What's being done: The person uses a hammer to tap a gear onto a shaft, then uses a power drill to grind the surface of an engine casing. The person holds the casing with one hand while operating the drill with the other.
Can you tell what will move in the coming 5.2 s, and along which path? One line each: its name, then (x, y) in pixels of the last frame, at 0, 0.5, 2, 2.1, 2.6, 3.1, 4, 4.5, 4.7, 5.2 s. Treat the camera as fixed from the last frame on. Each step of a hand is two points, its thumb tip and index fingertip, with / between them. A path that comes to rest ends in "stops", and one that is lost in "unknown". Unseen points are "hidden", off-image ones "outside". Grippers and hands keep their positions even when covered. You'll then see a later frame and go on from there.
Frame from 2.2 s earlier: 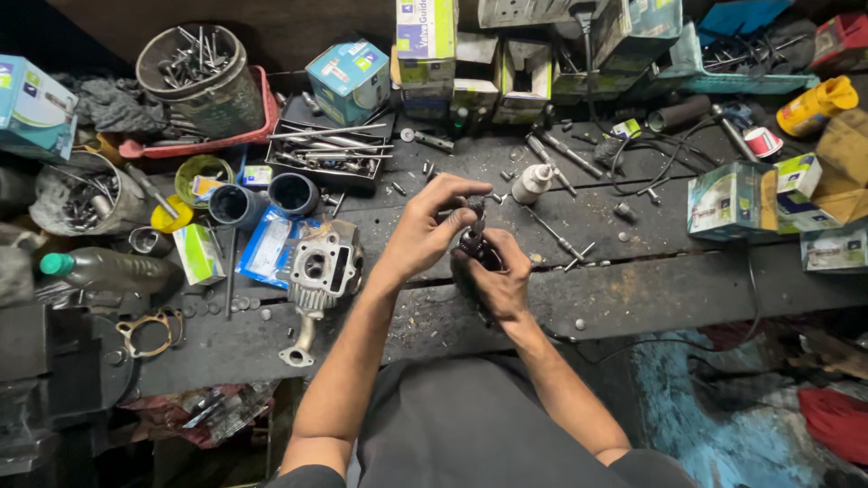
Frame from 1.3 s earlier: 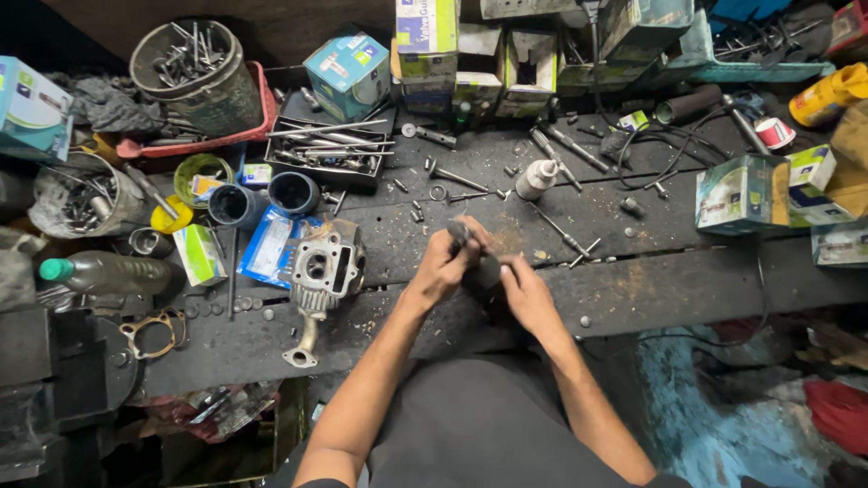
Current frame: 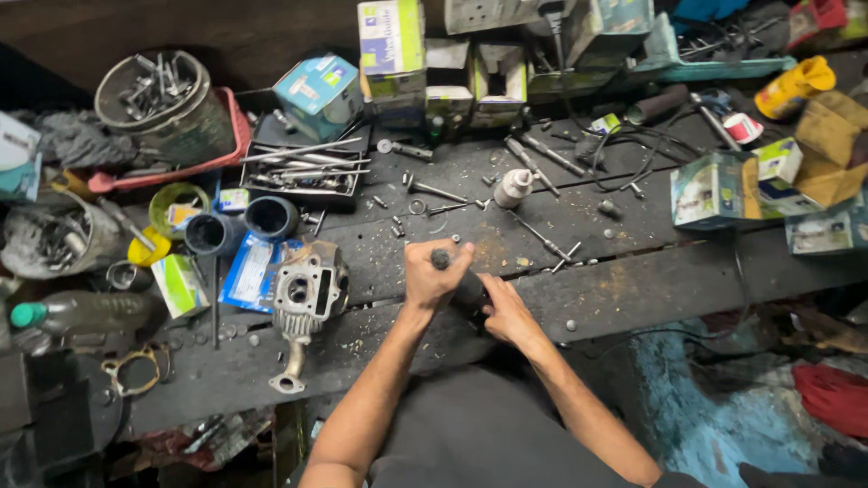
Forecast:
left hand: (468, 245)/(453, 264) (460, 257)/(442, 281) (462, 261)/(446, 284) (460, 263)/(447, 287) (455, 259)/(437, 288) (458, 259)/(439, 288) stops
right hand: (488, 314)/(475, 279) (516, 218)/(516, 206) (487, 320)/(491, 294) (487, 319)/(489, 292) (479, 323)/(485, 288) (478, 322)/(488, 274) (487, 319)/(481, 294) stops

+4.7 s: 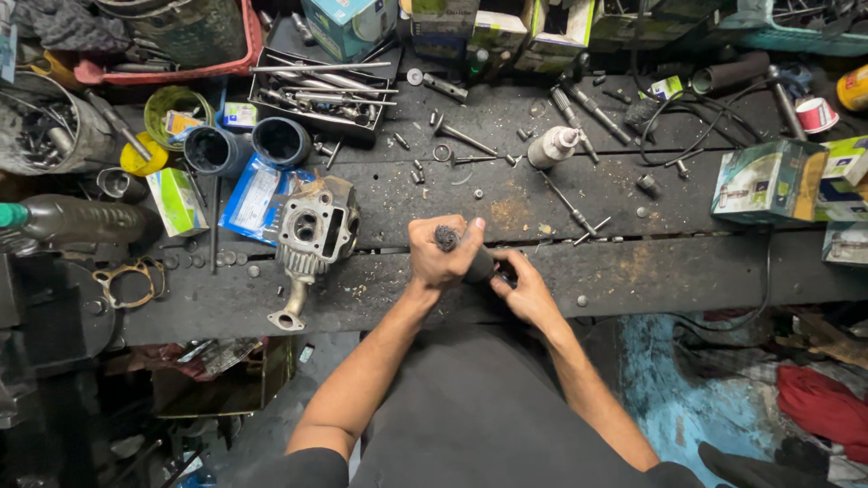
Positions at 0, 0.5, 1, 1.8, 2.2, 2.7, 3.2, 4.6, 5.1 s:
black and red power drill with grinding bit: (479, 263) (477, 265) (475, 264) (477, 261) (479, 264) (487, 270) (488, 261) (460, 266) (456, 267)
small steel chuck key: (681, 168) (681, 168) (681, 168) (681, 168) (681, 168) (681, 168) (692, 168) (493, 225) (482, 220)
left hand: (479, 221)/(460, 249) (478, 223)/(457, 251) (482, 239)/(462, 244) (481, 231)/(474, 240) (484, 234)/(477, 241) (480, 237)/(476, 244) (494, 228)/(485, 234) (464, 243)/(451, 214) (456, 246)/(442, 214)
right hand: (490, 282)/(490, 256) (491, 282)/(490, 256) (489, 283)/(490, 255) (487, 283)/(489, 256) (491, 285)/(492, 257) (526, 260)/(527, 247) (687, 169)/(702, 167) (482, 233)/(495, 209) (473, 228)/(483, 199)

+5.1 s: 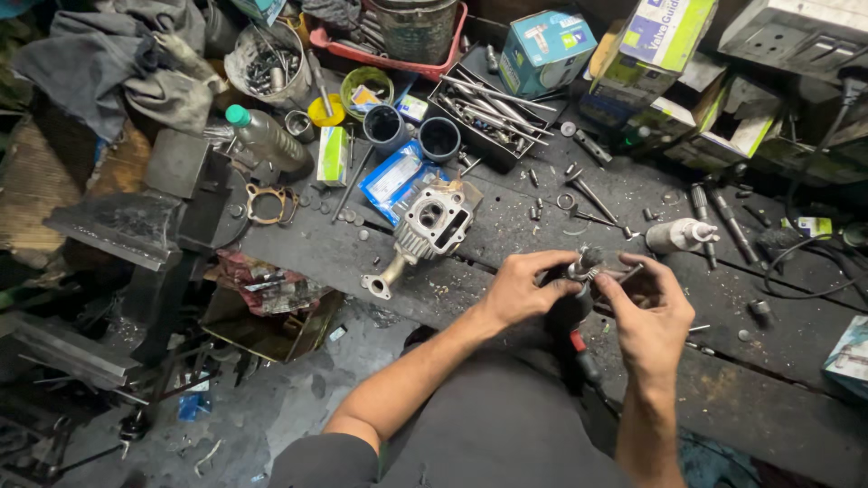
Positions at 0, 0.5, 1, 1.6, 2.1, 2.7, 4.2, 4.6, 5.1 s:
black and red power drill with grinding bit: (568, 306) (569, 307) (581, 303) (589, 322) (585, 316) (595, 316) (588, 319) (580, 318) (579, 318)
small steel chuck key: (613, 275) (597, 284) (601, 293) (582, 306) (583, 307) (597, 309) (595, 307) (584, 310) (577, 313)
left hand: (577, 288)/(576, 255) (552, 285)/(574, 256) (592, 338)/(597, 245) (592, 315)/(593, 284) (594, 319)/(586, 282) (594, 337)/(607, 262) (606, 318)/(599, 282) (601, 318)/(587, 290) (597, 322)/(579, 293)
right hand: (603, 279)/(623, 257) (595, 287)/(606, 250) (599, 292)/(606, 267) (580, 224)/(583, 215) (592, 227)/(590, 216) (609, 308)/(599, 307) (647, 278)/(667, 268) (628, 210)/(629, 218) (598, 236)/(600, 236)

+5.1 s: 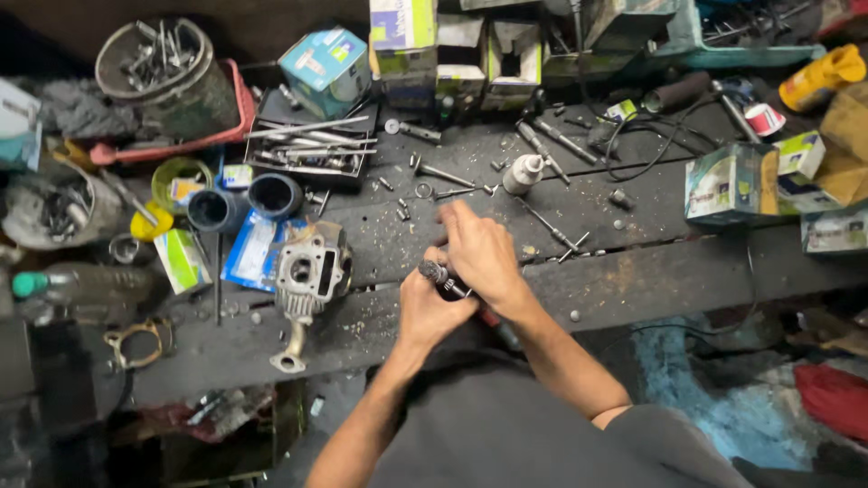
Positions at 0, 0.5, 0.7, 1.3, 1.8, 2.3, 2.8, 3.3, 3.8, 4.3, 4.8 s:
black and red power drill with grinding bit: (465, 294) (462, 289) (464, 293) (467, 293) (466, 287) (469, 284) (472, 288) (472, 291) (469, 287) (468, 274) (464, 266)
small steel chuck key: (460, 291) (457, 290) (457, 295) (452, 312) (454, 299) (476, 278) (473, 281) (456, 288) (448, 286) (466, 282) (462, 272)
thick steel rod used as a hammer: (566, 142) (566, 142) (566, 142) (566, 142) (555, 130) (757, 269) (623, 263) (565, 279) (502, 296) (496, 264) (509, 260)
left hand: (481, 289)/(454, 273) (468, 294)/(449, 273) (469, 295)/(453, 259) (436, 298)/(438, 277) (441, 285)/(443, 267) (460, 268)/(455, 248) (460, 265)/(459, 248) (455, 268)/(453, 255) (452, 264)/(451, 247) (454, 256)/(461, 239) (489, 280)/(462, 224)
right hand: (436, 218)/(441, 215) (450, 205)/(435, 241) (456, 237)/(456, 240) (578, 155)/(579, 153) (556, 135)/(565, 126) (718, 277)/(690, 268) (597, 323)/(579, 311) (546, 316)/(536, 327) (490, 323)/(484, 314) (476, 278)/(477, 275) (490, 279)/(487, 269)

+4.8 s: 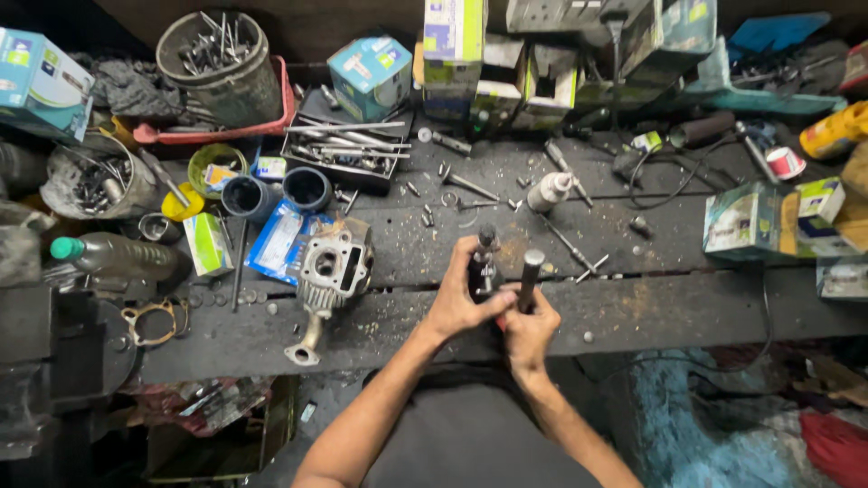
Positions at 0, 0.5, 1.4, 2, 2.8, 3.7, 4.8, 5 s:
black and red power drill with grinding bit: (487, 282) (490, 284) (494, 298) (491, 301) (488, 298) (495, 289) stops
small steel chuck key: (484, 287) (491, 287) (498, 290) (484, 297) (478, 296) (510, 293) (499, 292) (497, 291)
thick steel rod used as a hammer: (529, 282) (526, 275) (791, 406) (747, 364) (560, 311) (559, 277) (542, 264) (707, 278)
left hand: (510, 298)/(489, 241) (508, 294)/(486, 240) (491, 275)/(489, 257) (483, 280)/(482, 260) (480, 280)/(478, 262) (514, 300)/(491, 247) (495, 273)/(490, 253) (492, 274)/(490, 259)
right hand: (507, 299)/(504, 289) (523, 295)/(517, 281) (772, 416)/(779, 355) (713, 369)/(672, 344) (526, 329)/(515, 328) (522, 294)/(520, 293) (522, 279)/(523, 281) (670, 311)/(653, 303)

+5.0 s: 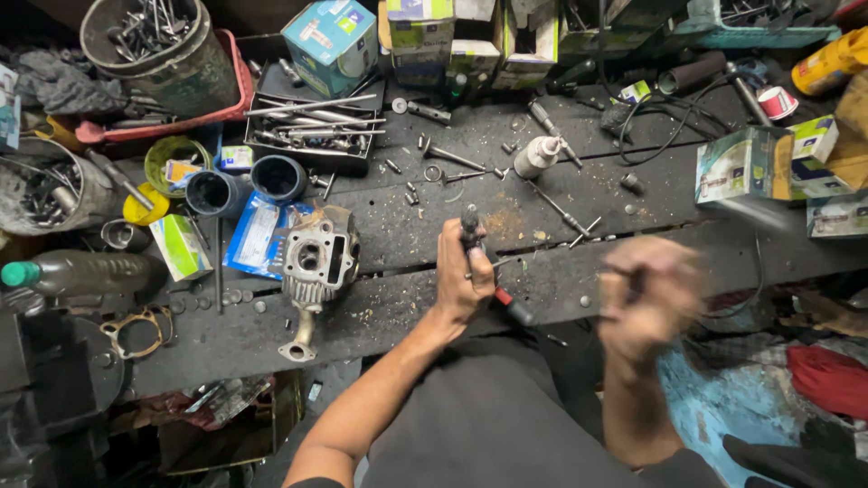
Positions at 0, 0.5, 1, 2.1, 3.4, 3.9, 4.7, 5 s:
black and red power drill with grinding bit: (486, 270) (478, 268) (473, 266) (462, 256) (470, 251) (474, 266) (468, 267) (466, 274)
small steel chuck key: (488, 266) (461, 270) (454, 271) (458, 258) (462, 257) (479, 258) (455, 271) (446, 278)
thick steel rod used as a hammer: (712, 237) (553, 268) (510, 295) (497, 245) (492, 249) (530, 220) (733, 301) (511, 283)
left hand: (482, 248)/(478, 232) (463, 252)/(458, 234) (451, 248)/(445, 226) (455, 252)/(449, 224) (467, 273)/(457, 209) (462, 241)/(461, 223) (453, 253)/(445, 229) (447, 255)/(442, 233)
right hand: (673, 275)/(654, 267) (546, 293)/(536, 317) (503, 305)/(496, 320) (479, 263)/(466, 268) (490, 257)/(482, 249) (523, 238)/(518, 231) (670, 319)/(630, 305) (516, 301)/(505, 315)

